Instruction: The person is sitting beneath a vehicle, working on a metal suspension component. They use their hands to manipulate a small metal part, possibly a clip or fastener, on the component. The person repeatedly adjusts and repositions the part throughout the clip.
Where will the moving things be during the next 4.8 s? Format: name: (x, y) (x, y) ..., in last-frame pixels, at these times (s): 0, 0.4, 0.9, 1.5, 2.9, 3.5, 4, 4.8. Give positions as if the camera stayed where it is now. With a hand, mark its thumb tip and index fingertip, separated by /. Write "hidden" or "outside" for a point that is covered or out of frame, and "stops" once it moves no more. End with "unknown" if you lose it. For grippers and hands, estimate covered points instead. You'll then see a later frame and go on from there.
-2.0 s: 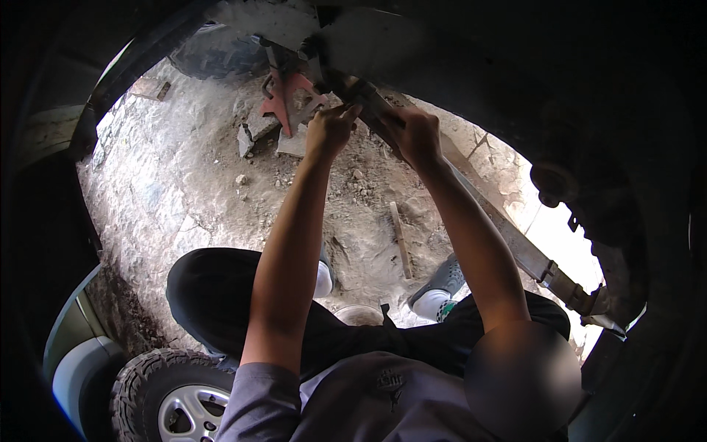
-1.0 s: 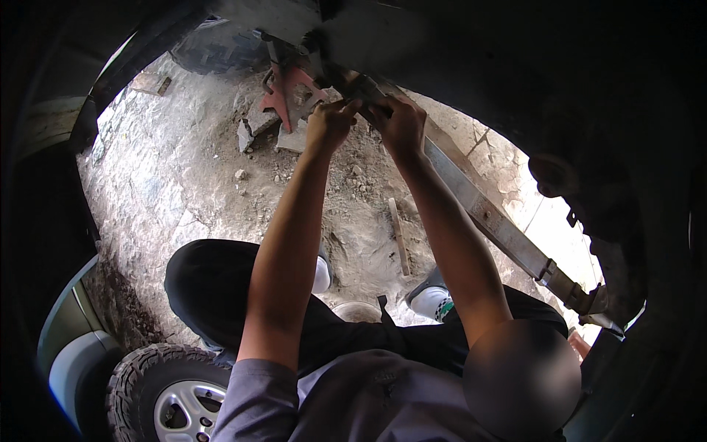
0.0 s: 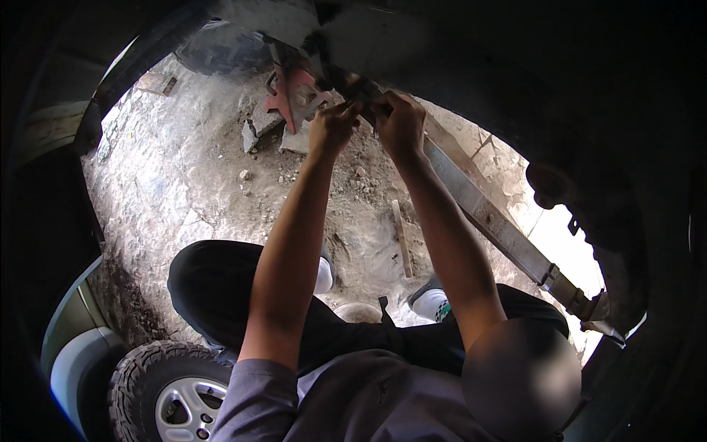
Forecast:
small dark metal part: (372, 106) (368, 108) (369, 105) (366, 107) (386, 125) (377, 118) (392, 126) (372, 105)
right hand: (374, 107)/(377, 103) (370, 105)/(372, 101) (371, 105)/(373, 100) (369, 106)/(369, 102) (381, 123)/(385, 121) (377, 114)/(381, 110) (388, 123)/(392, 116) (373, 105)/(377, 98)

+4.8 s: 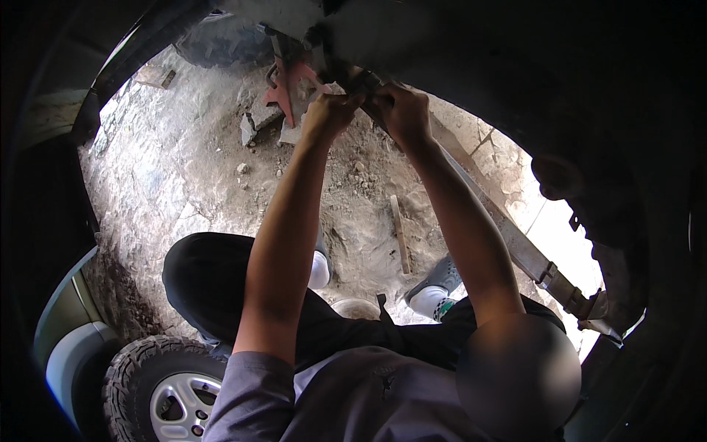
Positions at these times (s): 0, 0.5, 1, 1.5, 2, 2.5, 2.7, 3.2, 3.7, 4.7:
small dark metal part: (373, 99) (385, 105) (401, 124) (403, 129) (398, 118) (388, 108) (404, 125) (400, 124) (386, 112) (395, 126)
right hand: (375, 99)/(379, 93) (380, 103)/(383, 98) (395, 123)/(397, 117) (393, 126)/(396, 121) (394, 119)/(397, 113) (383, 108)/(387, 104) (399, 125)/(402, 119) (394, 123)/(396, 117) (383, 109)/(385, 105) (384, 124)/(388, 118)

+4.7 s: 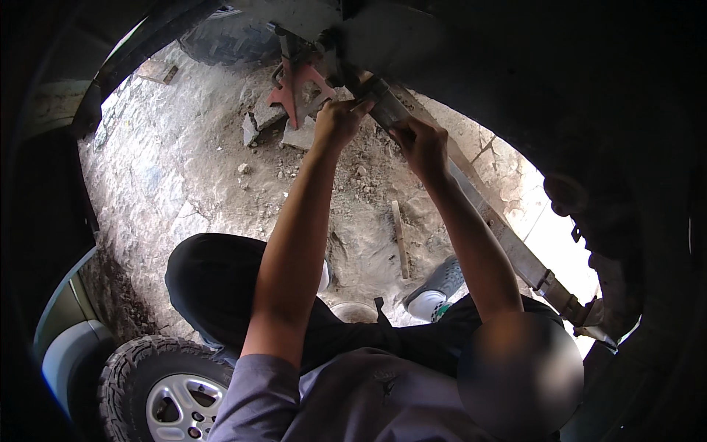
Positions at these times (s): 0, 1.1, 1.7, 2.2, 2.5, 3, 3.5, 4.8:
small dark metal part: (400, 131) (394, 131) (396, 131) (382, 118) (396, 133) (397, 136) (381, 121) (397, 127)
right hand: (390, 129)/(394, 124) (388, 130)/(392, 125) (389, 130)/(394, 126) (378, 117)/(382, 111) (389, 129)/(393, 125) (387, 132)/(391, 126) (373, 118)/(374, 112) (388, 126)/(392, 120)

